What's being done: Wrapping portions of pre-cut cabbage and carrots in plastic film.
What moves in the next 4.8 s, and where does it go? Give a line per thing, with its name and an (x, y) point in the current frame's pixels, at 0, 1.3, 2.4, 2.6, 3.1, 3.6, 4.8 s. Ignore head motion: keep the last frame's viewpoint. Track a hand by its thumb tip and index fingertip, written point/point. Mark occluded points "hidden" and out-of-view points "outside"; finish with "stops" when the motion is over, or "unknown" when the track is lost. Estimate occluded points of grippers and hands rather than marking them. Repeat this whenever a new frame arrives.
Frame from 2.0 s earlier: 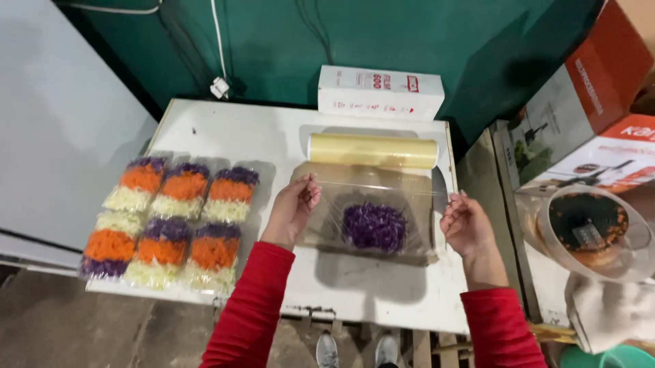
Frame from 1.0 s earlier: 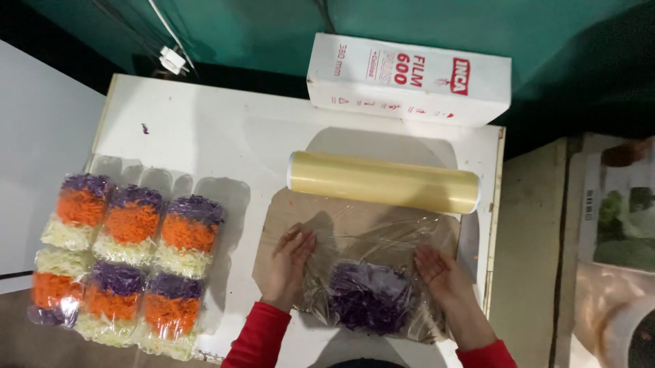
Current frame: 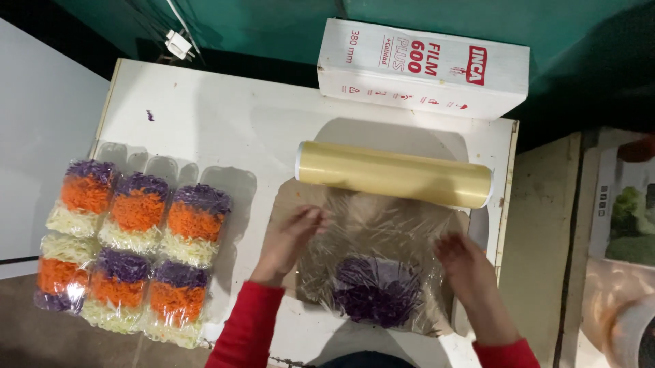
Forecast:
tray of shredded purple cabbage: (376, 291) (376, 291) (376, 291) (376, 291) (376, 291) (376, 291) (410, 349)
white-handled kitchen knife: (477, 233) (473, 273) (407, 236) (538, 276) (522, 302) (493, 285) outside
sheet of clear plastic film: (377, 256) (383, 271) (378, 276) (380, 277) (392, 268) (395, 268) (432, 340)
left hand: (315, 213)/(324, 213) (318, 255)/(320, 237) (317, 258)/(319, 239) (317, 256)/(320, 239) (339, 238)/(341, 229) (410, 251)/(406, 244) (427, 344)/(430, 292)
right hand: (466, 237)/(456, 237) (454, 290)/(481, 289) (448, 238)/(413, 230) (610, 306)/(548, 262) (491, 314)/(514, 286) (469, 313)/(478, 294) outside/(422, 367)

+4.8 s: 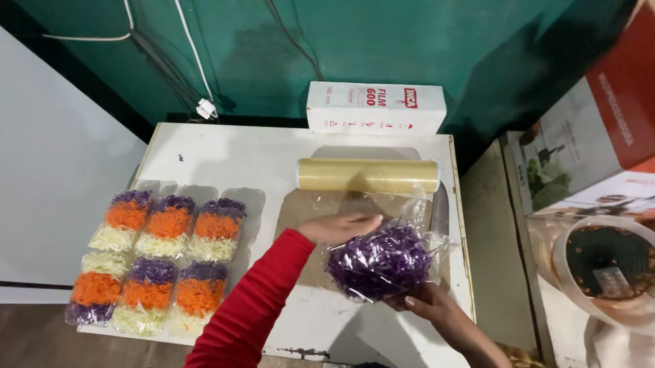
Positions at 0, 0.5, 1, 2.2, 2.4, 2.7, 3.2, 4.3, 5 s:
tray of shredded purple cabbage: (379, 263) (377, 287) (375, 301) (376, 302) (377, 301) (382, 293) (384, 280) (378, 220) (352, 282)
sheet of clear plastic film: (391, 245) (398, 260) (406, 264) (405, 266) (402, 266) (385, 278) (384, 277) (353, 218) (351, 248)
left hand: (378, 224)/(385, 216) (371, 245)/(380, 244) (366, 258)/(375, 245) (369, 267)/(372, 254) (369, 267)/(378, 251) (374, 260)/(385, 252) (373, 243)/(379, 232) (285, 219)/(288, 209) (311, 281)/(335, 253)
right hand: (405, 298)/(394, 286) (454, 262)/(444, 253) (441, 237)/(439, 228) (453, 208)/(456, 215) (437, 206)/(443, 209) (395, 228)/(392, 231) (386, 254)/(378, 250) (422, 226)/(398, 219) (402, 207)/(391, 195)

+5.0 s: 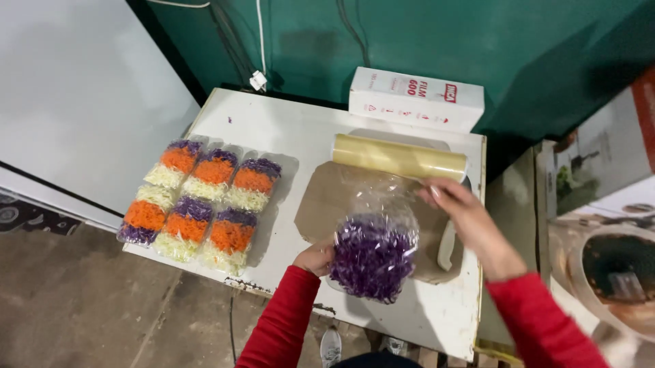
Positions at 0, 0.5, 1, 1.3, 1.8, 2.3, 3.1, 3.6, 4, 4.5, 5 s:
tray of shredded purple cabbage: (372, 258) (379, 271) (376, 270) (378, 272) (373, 267) (382, 271) (379, 271) (384, 272) (386, 263) (379, 260) (386, 252)
sheet of clear plastic film: (379, 225) (394, 231) (390, 234) (396, 236) (386, 228) (393, 233) (393, 230) (399, 231) (391, 243) (379, 260) (386, 252)
left hand: (336, 246)/(359, 232) (343, 254)/(367, 242) (344, 257)/(368, 237) (356, 260)/(374, 240) (336, 248)/(366, 236) (351, 259)/(374, 236) (352, 248)/(374, 237) (361, 265)/(376, 239) (360, 257)/(374, 232) (356, 232)/(367, 226) (360, 220)/(378, 223)
right hand: (435, 192)/(425, 182) (410, 176)/(406, 163) (408, 203)/(420, 196) (409, 201)/(418, 204) (438, 198)/(437, 196) (445, 165)/(434, 168) (402, 186)/(405, 188) (408, 172)/(417, 173) (389, 194)/(389, 194) (379, 231)/(371, 228) (391, 248)/(378, 236)

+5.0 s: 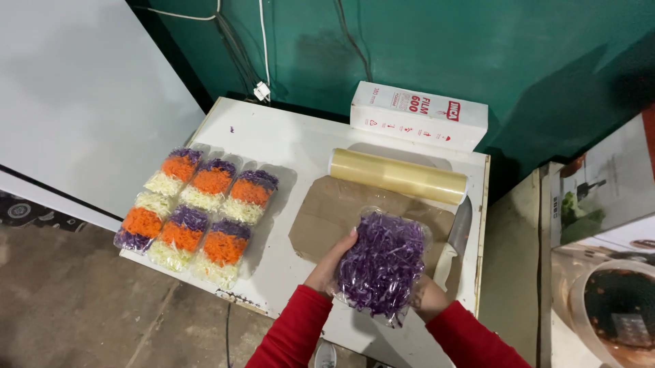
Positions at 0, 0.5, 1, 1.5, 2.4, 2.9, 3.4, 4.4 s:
tray of shredded purple cabbage: (382, 264) (346, 244) (223, 209) (176, 198) stops
sheet of clear plastic film: (382, 264) (346, 244) (223, 209) (176, 198) stops
left hand: (354, 231)/(374, 234) (308, 222)/(327, 219) (172, 221)/(187, 211) (133, 208)/(140, 206) (158, 191)/(148, 186) (127, 183)/(134, 178) (269, 162)/(304, 142) (353, 136)/(343, 142)
right hand: (386, 260)/(374, 247) (389, 222)/(368, 223) (230, 175)/(229, 180) (175, 170)/(179, 171) (224, 122)/(232, 116) (202, 229)/(193, 222) (319, 175)/(323, 165) (456, 164)/(466, 166)

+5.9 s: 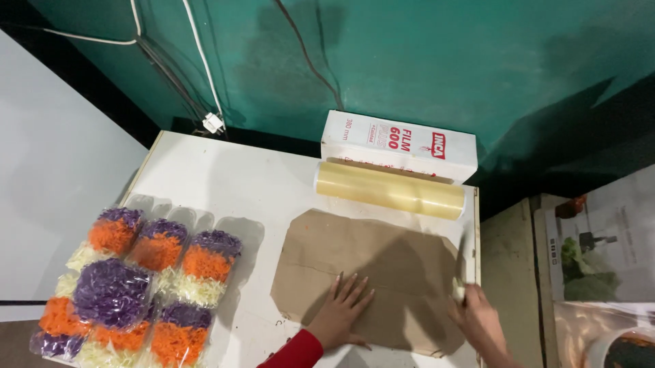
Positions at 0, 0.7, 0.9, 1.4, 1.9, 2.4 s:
white-handled kitchen knife: (458, 278) (400, 244) (400, 243) (387, 238) stops
left hand: (368, 350)/(372, 290) (308, 233)/(297, 224) (308, 232)/(301, 229) (304, 230)/(300, 228) (303, 230)/(306, 231) (230, 364)/(230, 360)
right hand: (451, 304)/(464, 291) (405, 267)/(410, 243) (408, 253)/(411, 243) (389, 231)/(395, 230) (393, 214)/(397, 213) (258, 334)/(248, 336)

